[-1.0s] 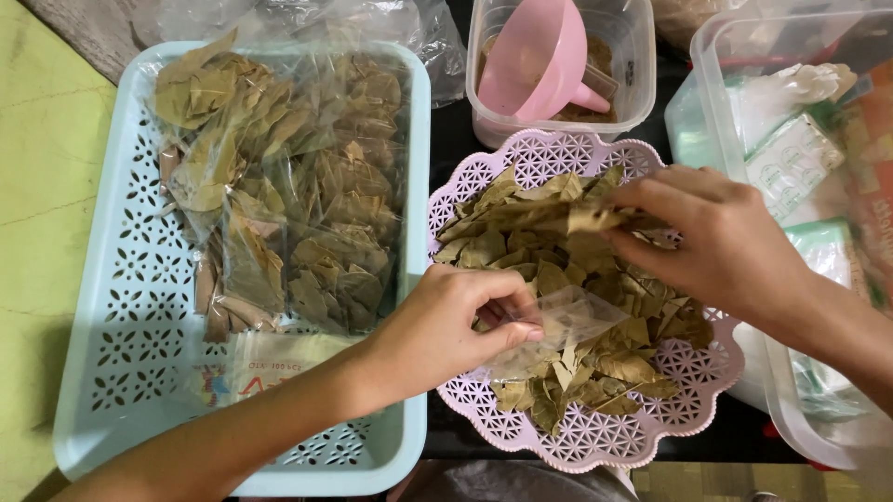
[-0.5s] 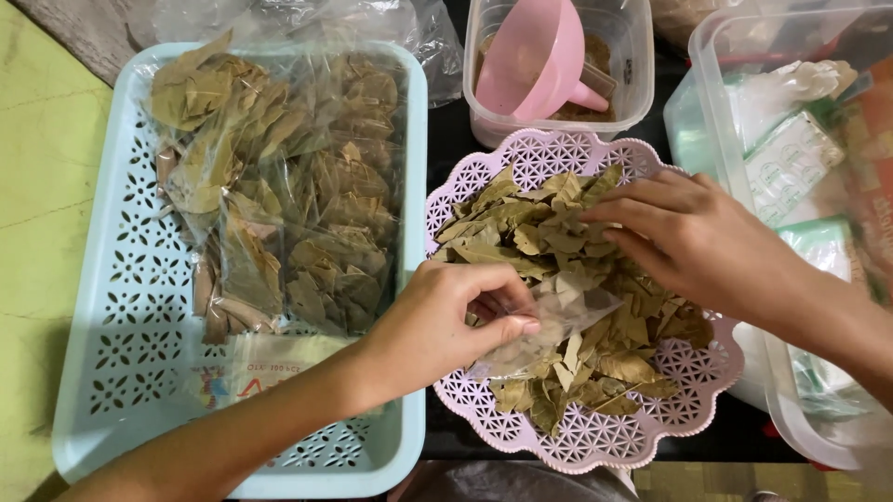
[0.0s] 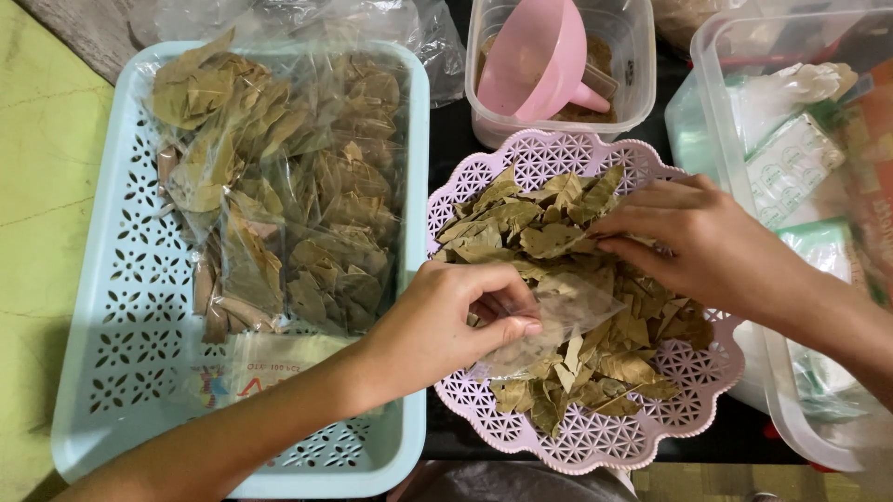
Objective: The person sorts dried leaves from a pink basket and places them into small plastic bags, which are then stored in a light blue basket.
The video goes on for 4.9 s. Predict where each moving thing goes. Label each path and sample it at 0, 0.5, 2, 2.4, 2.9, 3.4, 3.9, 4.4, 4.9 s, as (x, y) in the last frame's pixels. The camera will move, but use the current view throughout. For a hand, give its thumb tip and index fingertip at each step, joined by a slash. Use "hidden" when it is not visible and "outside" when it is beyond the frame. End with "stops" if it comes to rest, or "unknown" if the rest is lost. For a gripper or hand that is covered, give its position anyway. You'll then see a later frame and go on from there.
bunch of dried bay leaves: (565, 237) (588, 223) (579, 234) (630, 213) (611, 249) (586, 278) (568, 295) (572, 301) (564, 295)
left hand: (539, 328)/(534, 323) (540, 328)/(538, 323) (543, 330)/(534, 324) (541, 330)/(536, 324) (535, 330)/(534, 319) (540, 327)/(536, 316) (541, 327)/(533, 311) (541, 327)/(539, 310) (539, 314)/(538, 298)
right hand: (609, 253)/(593, 233) (625, 246)/(608, 227) (608, 246)/(598, 243) (660, 223)/(669, 201) (640, 279)/(645, 254) (610, 304)/(605, 232) (624, 299)/(608, 246) (631, 249)/(592, 243) (607, 270)/(578, 237)

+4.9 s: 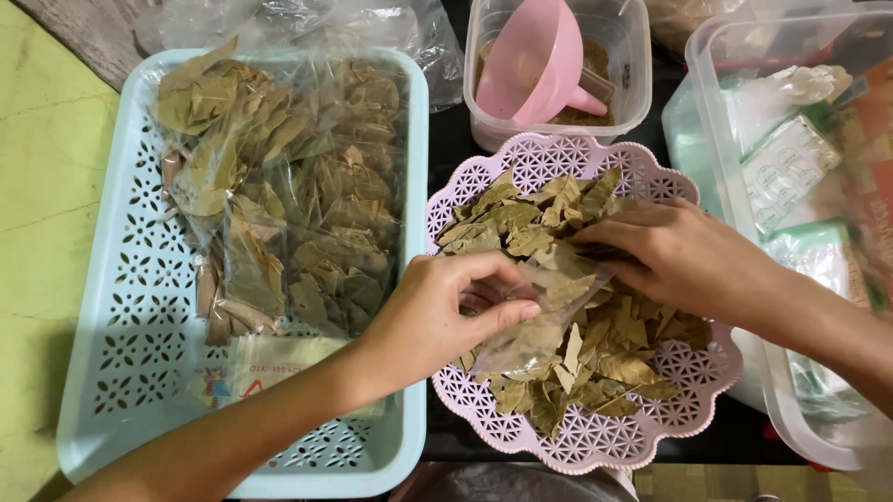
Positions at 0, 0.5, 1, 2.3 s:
small clear plastic bag: (547, 317) (545, 315) (548, 315) (532, 331)
bunch of long dried bay leaves: hidden (625, 205) (644, 212) (555, 308)
right hand: (605, 271)/(576, 237) (642, 214)/(613, 203) (680, 219)/(685, 169) (583, 311)/(551, 281)

